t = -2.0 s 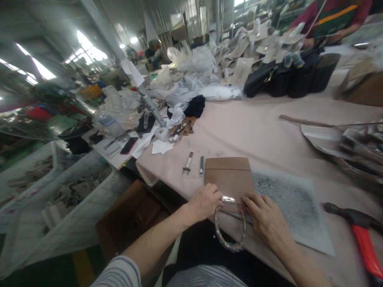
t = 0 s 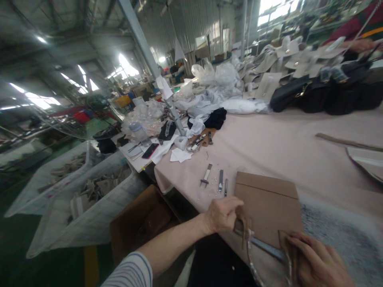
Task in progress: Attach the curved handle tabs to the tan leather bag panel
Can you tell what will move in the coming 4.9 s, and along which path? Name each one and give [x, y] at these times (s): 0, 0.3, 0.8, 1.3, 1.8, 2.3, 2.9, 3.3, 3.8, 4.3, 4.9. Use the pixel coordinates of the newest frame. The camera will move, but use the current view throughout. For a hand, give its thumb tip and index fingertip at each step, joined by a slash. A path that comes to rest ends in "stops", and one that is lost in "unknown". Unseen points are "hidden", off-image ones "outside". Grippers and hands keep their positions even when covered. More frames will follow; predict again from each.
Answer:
flat dark metal punch: [221, 180] [221, 180] [222, 177] [252, 204] [252, 210] [255, 213] [254, 214] [255, 214] [253, 211] [255, 213] [257, 210]
left hand: [235, 207]/[243, 203] [225, 184]/[219, 184] [225, 186]/[223, 187] [263, 215]/[255, 204] [263, 218]/[257, 214] [271, 225]/[263, 222] [270, 226]/[265, 223] [269, 224]/[265, 225] [266, 222]/[262, 222] [269, 224]/[263, 223] [269, 222]/[264, 221]

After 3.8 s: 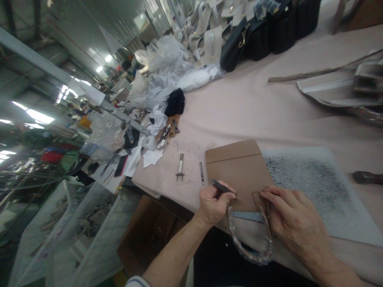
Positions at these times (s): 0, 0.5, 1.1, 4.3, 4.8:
flat dark metal punch: [221, 187] [224, 189] [225, 184] [227, 194] [226, 194]
left hand: [234, 193]/[232, 194] [236, 194]/[234, 194] [237, 191]/[234, 191] [243, 196]/[238, 195] [243, 197]/[238, 195]

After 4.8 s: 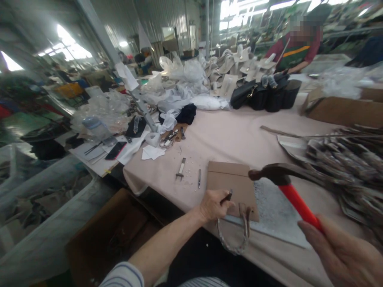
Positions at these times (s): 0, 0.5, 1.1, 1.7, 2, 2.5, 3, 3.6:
tan leather bag panel with curved handle: [231, 188] [231, 188] [231, 188] [233, 190] [233, 191] [233, 192] [234, 191] [237, 194]
flat dark metal punch: [227, 198] [227, 197] [219, 187] [223, 193] [225, 194] [226, 195] [227, 197] [230, 199]
left hand: [235, 205]/[231, 203] [233, 203]/[233, 201] [228, 192]/[225, 191] [230, 194]/[226, 193] [232, 197]/[228, 195] [232, 198]/[229, 197] [232, 201]/[230, 199] [234, 204]/[234, 203]

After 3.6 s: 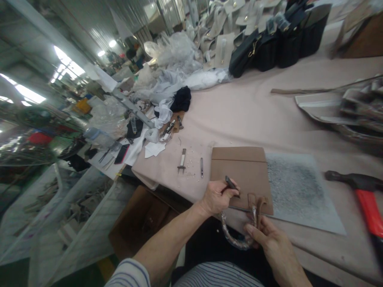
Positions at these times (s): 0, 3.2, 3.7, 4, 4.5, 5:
red-handled claw hammer: [367, 203] hidden hidden hidden [375, 205] [375, 205]
flat dark metal punch: [232, 185] [241, 187] [238, 194] [238, 190] [235, 185] [195, 162]
left hand: [236, 190]/[237, 189] [243, 195]/[241, 192] [242, 195]/[242, 192] [244, 196]/[243, 193] [235, 182]/[236, 184] [193, 167]/[193, 165]

